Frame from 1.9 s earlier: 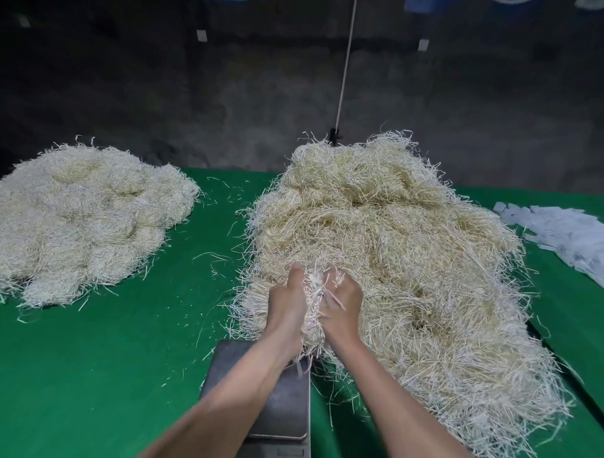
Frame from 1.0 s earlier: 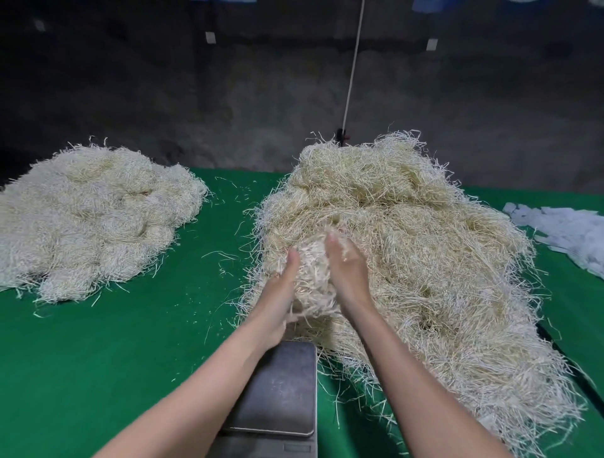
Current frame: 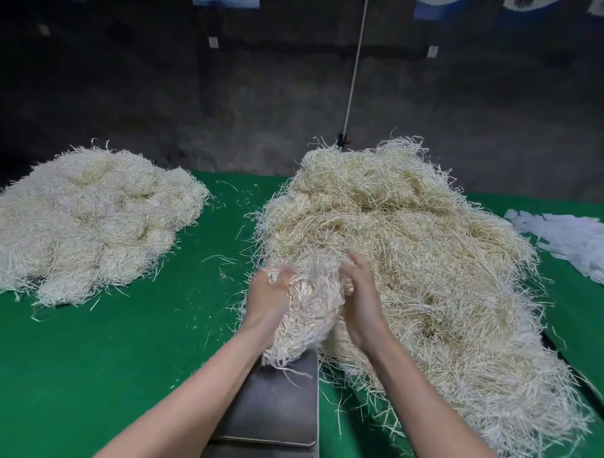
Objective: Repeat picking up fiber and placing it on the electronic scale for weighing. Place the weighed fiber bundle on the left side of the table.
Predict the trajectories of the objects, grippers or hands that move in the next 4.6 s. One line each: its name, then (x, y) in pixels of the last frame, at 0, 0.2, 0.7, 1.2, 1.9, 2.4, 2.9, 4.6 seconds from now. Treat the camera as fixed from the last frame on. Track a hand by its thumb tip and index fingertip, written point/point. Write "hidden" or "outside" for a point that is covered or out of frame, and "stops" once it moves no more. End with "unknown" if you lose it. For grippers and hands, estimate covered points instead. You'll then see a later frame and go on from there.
pale straw fiber bundle: (307, 307) (296, 306) (315, 306) (301, 307) (315, 303) (315, 316) (315, 323) hidden
left hand: (289, 263)/(275, 261) (309, 254)/(292, 256) (295, 270)/(302, 288) (300, 289)/(307, 299) (298, 272)/(305, 277) (294, 272)/(305, 283) (312, 267)/(306, 277) unknown
right hand: (331, 262)/(334, 249) (299, 260)/(296, 246) (327, 266)/(315, 267) (309, 295)/(298, 311) (342, 249)/(333, 254) (323, 321)/(312, 333) (313, 289)/(322, 280) unknown

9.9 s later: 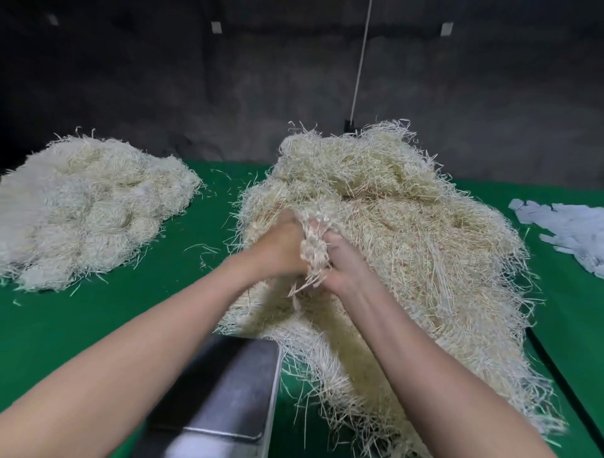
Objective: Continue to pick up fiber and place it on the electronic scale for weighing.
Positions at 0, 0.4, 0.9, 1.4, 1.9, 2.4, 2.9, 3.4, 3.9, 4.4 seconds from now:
pale straw fiber bundle: (313, 250) (223, 265) (215, 353) (222, 376) (216, 375) (216, 375) (216, 375) (216, 375) (209, 369) (228, 312)
left hand: (309, 266)/(308, 252) (212, 229)/(237, 238) (203, 339)/(216, 311) (208, 351)/(213, 341) (174, 335)/(182, 320) (170, 323)/(170, 316) (173, 323)/(174, 316) (187, 318)/(189, 311) (196, 328)/(192, 314) (226, 270)/(235, 287)
right hand: (299, 223)/(287, 228) (229, 252)/(240, 239) (226, 351)/(262, 331) (244, 364)/(269, 366) (239, 378)/(271, 319) (254, 348)/(264, 314) (251, 353)/(259, 319) (241, 361)/(269, 318) (220, 374)/(215, 340) (217, 267)/(223, 273)

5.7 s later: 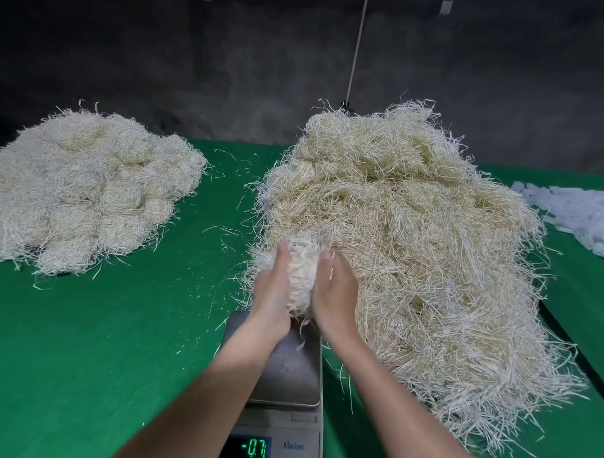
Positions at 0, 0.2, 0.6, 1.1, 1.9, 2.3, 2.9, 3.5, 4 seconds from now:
pale straw fiber bundle: (302, 274) (305, 285) (299, 271) (301, 296) (301, 288) (300, 297) (299, 289) (277, 294) (267, 290)
left hand: (281, 239)/(297, 258) (281, 249)/(295, 269) (293, 251)/(303, 264) (303, 227)/(316, 265) (289, 247)/(304, 260) (290, 237)/(306, 255) (282, 271)/(299, 279) (271, 235)/(262, 244) (256, 261)/(256, 279)
right hand: (318, 253)/(304, 273) (322, 254)/(314, 275) (311, 262)/(299, 280) (290, 239)/(289, 226) (297, 280)/(289, 294) (297, 254)/(291, 248) (308, 276)/(296, 287) (291, 255)/(275, 274) (271, 268)/(276, 278)

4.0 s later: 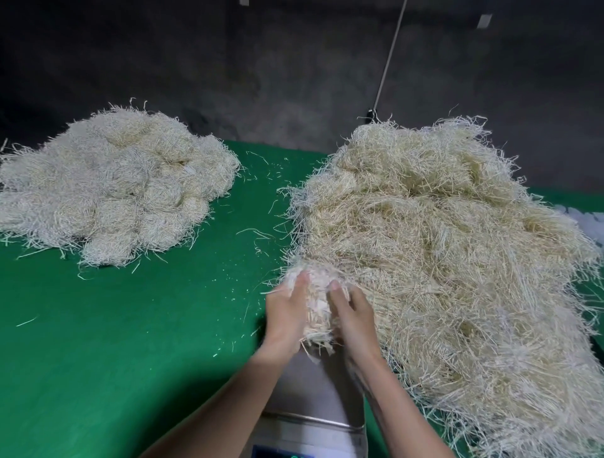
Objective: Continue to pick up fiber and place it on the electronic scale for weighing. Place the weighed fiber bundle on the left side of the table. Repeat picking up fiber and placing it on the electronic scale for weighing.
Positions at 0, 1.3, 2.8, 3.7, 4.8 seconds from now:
pale straw fiber bundle: (318, 302) hidden (234, 166) stops
pale straw fiber bundle: hidden hidden hidden (470, 318) (435, 234)

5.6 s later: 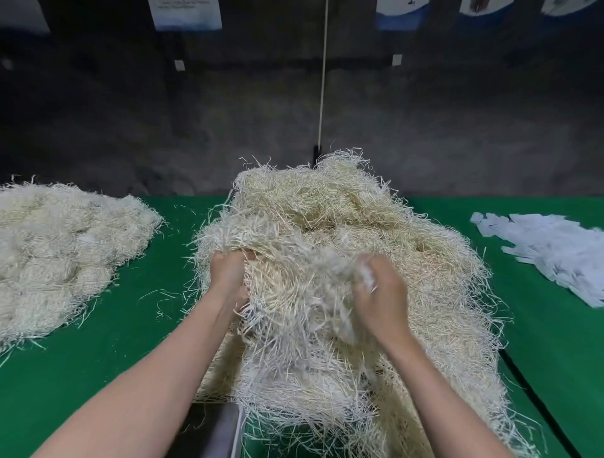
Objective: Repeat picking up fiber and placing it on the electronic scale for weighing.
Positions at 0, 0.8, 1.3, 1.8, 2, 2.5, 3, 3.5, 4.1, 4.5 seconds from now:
pale straw fiber bundle: (278, 274) (285, 235) (304, 307) (270, 223) (268, 230) (304, 275) (247, 281) (166, 415) outside (142, 456)
left hand: (250, 264)/(237, 252) (275, 242)/(272, 226) (269, 303)/(299, 279) (232, 247)/(240, 226) (236, 250)/(243, 245) (281, 284)/(308, 236) (213, 277)/(269, 294) (159, 419)/(154, 382) (132, 448)/(150, 421) (78, 420)/(89, 383)
right hand: (356, 277)/(346, 261) (282, 303)/(336, 204) (317, 296)/(311, 270) (385, 380)/(378, 370) (359, 370)/(365, 323) (286, 260)/(280, 255) (256, 259)/(261, 246) (164, 428)/(180, 367) outside/(192, 395) outside/(190, 406)

